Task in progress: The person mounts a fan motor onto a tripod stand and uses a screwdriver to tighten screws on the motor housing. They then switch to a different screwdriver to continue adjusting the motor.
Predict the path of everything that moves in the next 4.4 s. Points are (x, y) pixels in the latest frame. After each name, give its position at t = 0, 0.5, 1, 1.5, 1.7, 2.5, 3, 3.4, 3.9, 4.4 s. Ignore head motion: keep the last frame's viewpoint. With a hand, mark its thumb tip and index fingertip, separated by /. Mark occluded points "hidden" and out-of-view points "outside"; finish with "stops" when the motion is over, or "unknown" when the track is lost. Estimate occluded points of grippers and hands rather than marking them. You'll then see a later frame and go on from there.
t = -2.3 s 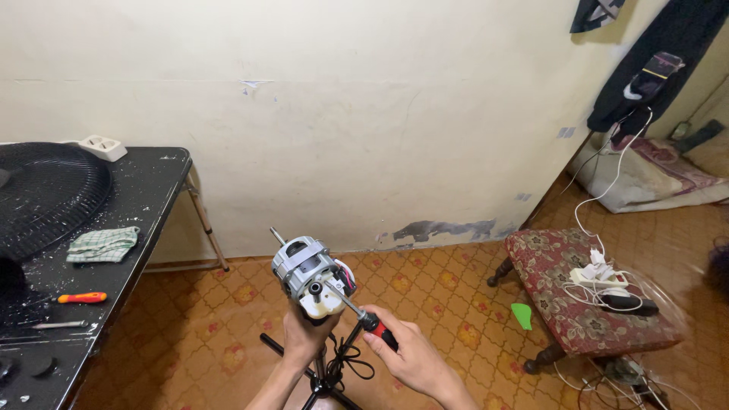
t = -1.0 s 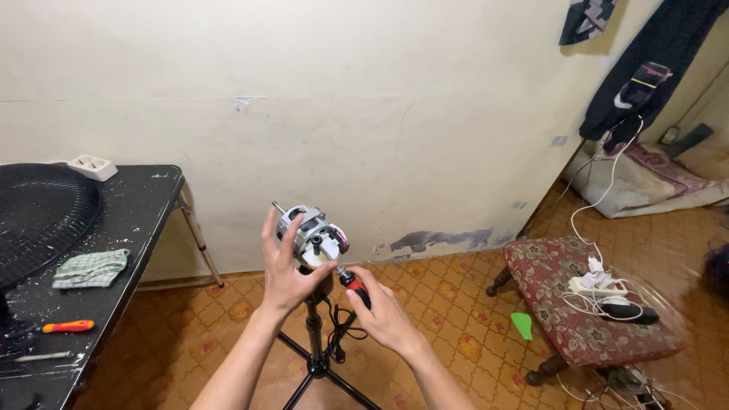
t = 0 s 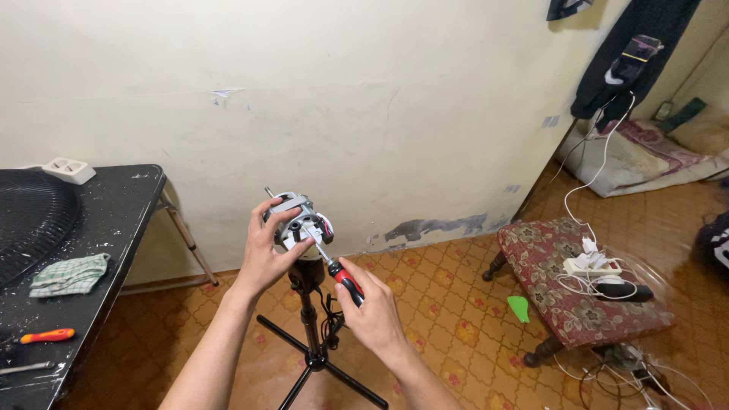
red and black screwdriver: (339, 273) (337, 269) (336, 266) (334, 266) (327, 263) (337, 240) (338, 242) (340, 240) (349, 246) (330, 267)
left hand: (311, 242)/(296, 211) (308, 251)/(294, 214) (307, 249)/(298, 216) (302, 249)/(291, 214) (300, 250)/(289, 213) (314, 254)/(288, 192) (316, 254)/(290, 195) (317, 254)/(291, 193) (322, 249)/(286, 191) (313, 251)/(267, 198)
right hand: (340, 287)/(343, 261) (346, 280)/(337, 260) (344, 271)/(335, 260) (338, 285)/(323, 254) (338, 292)/(328, 258) (342, 246)/(334, 230) (343, 251)/(336, 231) (340, 246)/(335, 224) (349, 270)/(337, 230) (332, 282)/(328, 254)

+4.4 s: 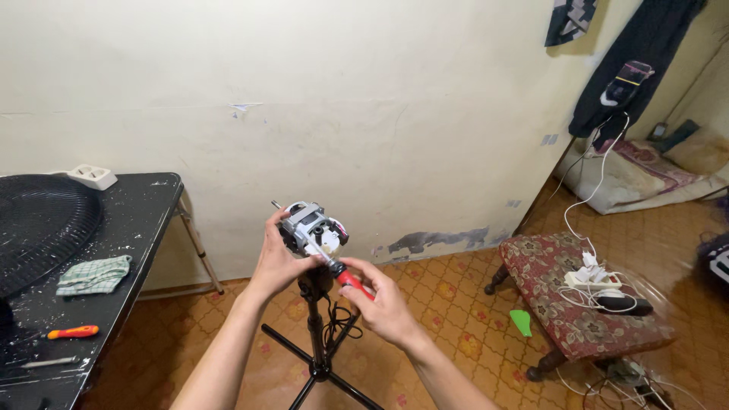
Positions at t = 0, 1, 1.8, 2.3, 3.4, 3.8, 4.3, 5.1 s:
red and black screwdriver: (343, 274) (341, 266) (342, 266) (329, 260) (357, 310) (351, 296) (350, 296) (361, 276)
left hand: (326, 259)/(283, 208) (327, 260)/(284, 221) (327, 259)/(283, 222) (324, 258)/(279, 221) (318, 269)/(280, 221) (312, 262)/(285, 223) (310, 262)/(284, 226) (309, 257)/(286, 223)
right hand: (345, 289)/(341, 262) (351, 270)/(343, 260) (345, 275)/(344, 258) (338, 280)/(333, 258) (359, 323)/(346, 291) (351, 310)/(338, 283) (353, 311)/(339, 282) (375, 292)/(347, 267)

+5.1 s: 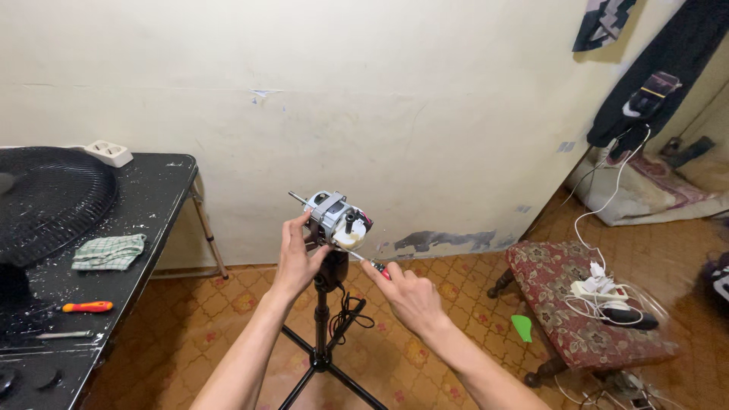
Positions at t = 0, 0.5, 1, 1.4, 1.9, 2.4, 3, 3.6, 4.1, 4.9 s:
red and black screwdriver: (379, 269) (361, 285) (355, 275) (355, 274) (354, 275) (367, 283) (391, 318) (414, 265) (425, 211) (406, 185)
left hand: (327, 246)/(308, 210) (314, 244)/(310, 208) (319, 246)/(308, 207) (319, 246)/(309, 208) (314, 245)/(308, 209) (315, 248)/(305, 207) (352, 288)/(372, 270) (378, 281)/(372, 267) (360, 263)/(323, 220) (357, 254)/(340, 206)
right hand: (392, 286)/(366, 259) (357, 294)/(350, 269) (351, 285)/(342, 263) (350, 286)/(342, 263) (351, 285)/(343, 259) (369, 304)/(353, 269) (400, 332)/(391, 306) (415, 267)/(411, 258) (423, 205)/(417, 210) (396, 184)/(398, 187)

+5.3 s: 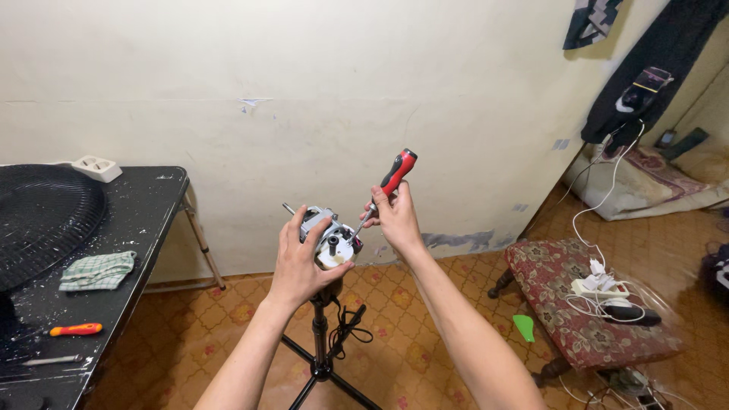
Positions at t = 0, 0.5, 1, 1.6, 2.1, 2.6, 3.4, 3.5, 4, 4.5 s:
red and black screwdriver: (388, 186) (368, 181) (346, 196) (358, 189) (380, 187) (396, 224) (357, 290) (334, 291) (207, 303) (112, 315)
left hand: (349, 265)/(329, 218) (345, 262)/(324, 213) (341, 263)/(323, 216) (340, 261)/(320, 215) (343, 264)/(318, 212) (336, 247)/(335, 237) (327, 283)/(317, 264) (307, 282)/(298, 262) (202, 306)/(194, 286) (109, 314)/(76, 309)
right hand: (375, 186)/(381, 189) (351, 191)/(354, 187) (326, 202)/(340, 216) (333, 191)/(342, 196) (362, 183)/(362, 193) (402, 208)/(387, 218) (340, 295)/(335, 267) (344, 311)/(337, 271) (238, 328)/(230, 305) (251, 314)/(242, 290)

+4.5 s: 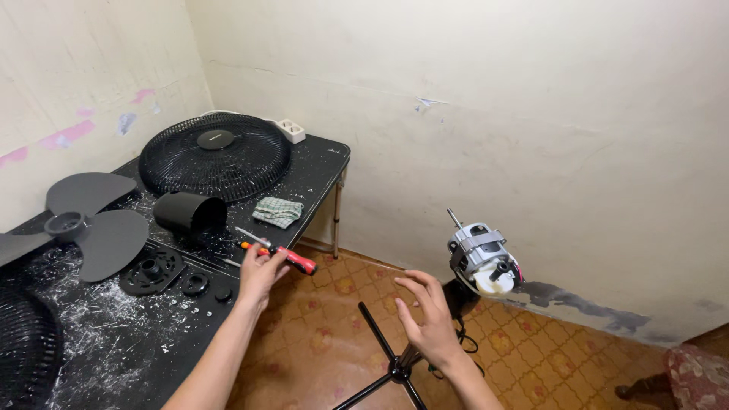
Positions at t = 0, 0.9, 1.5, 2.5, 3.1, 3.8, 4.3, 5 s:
red and black screwdriver: (284, 254) (266, 231) stops
small orange and red screwdriver: (253, 247) (253, 247) (253, 247) (253, 247) (283, 248) (482, 323) (591, 314) (562, 322)
left hand: (283, 252)/(262, 239) (289, 244)/(260, 215) (286, 245)/(260, 224) (177, 286)/(178, 276) (169, 288)/(169, 279) (289, 288)/(291, 273) (476, 323)/(438, 272) (468, 320)/(464, 288)
right hand: (398, 304)/(399, 280) (473, 340)/(472, 340) (315, 270)/(310, 260) (274, 245)/(276, 232) (292, 258)/(291, 252) (492, 343)/(482, 328) (614, 330)/(591, 320) (581, 323)/(555, 315)

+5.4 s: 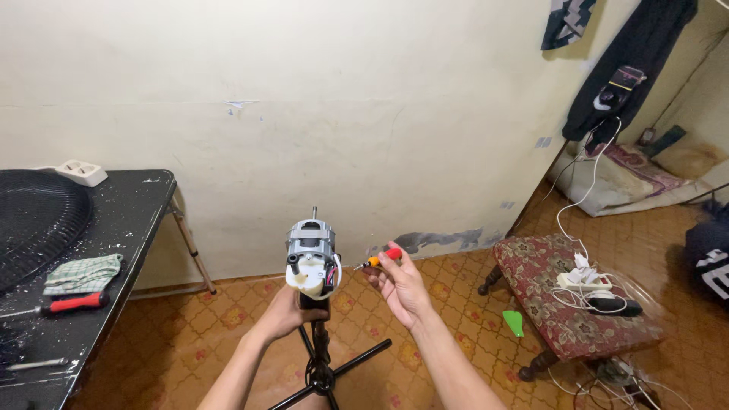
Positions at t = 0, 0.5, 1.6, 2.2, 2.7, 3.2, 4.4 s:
small orange and red screwdriver: (380, 257) (367, 246) (334, 244) (323, 246) (328, 246) (324, 245) (330, 239)
left hand: (325, 315)/(320, 283) (286, 311)/(291, 306) (325, 293)/(292, 249) (326, 291)/(308, 260) (314, 276)/(287, 258) (331, 294)/(312, 273) (328, 297)/(334, 277)
right hand: (383, 256)/(389, 241) (359, 250)/(377, 224) (327, 259)/(335, 216) (323, 235)/(315, 223) (325, 235)/(324, 222) (319, 244)/(317, 229) (328, 239)/(319, 223)

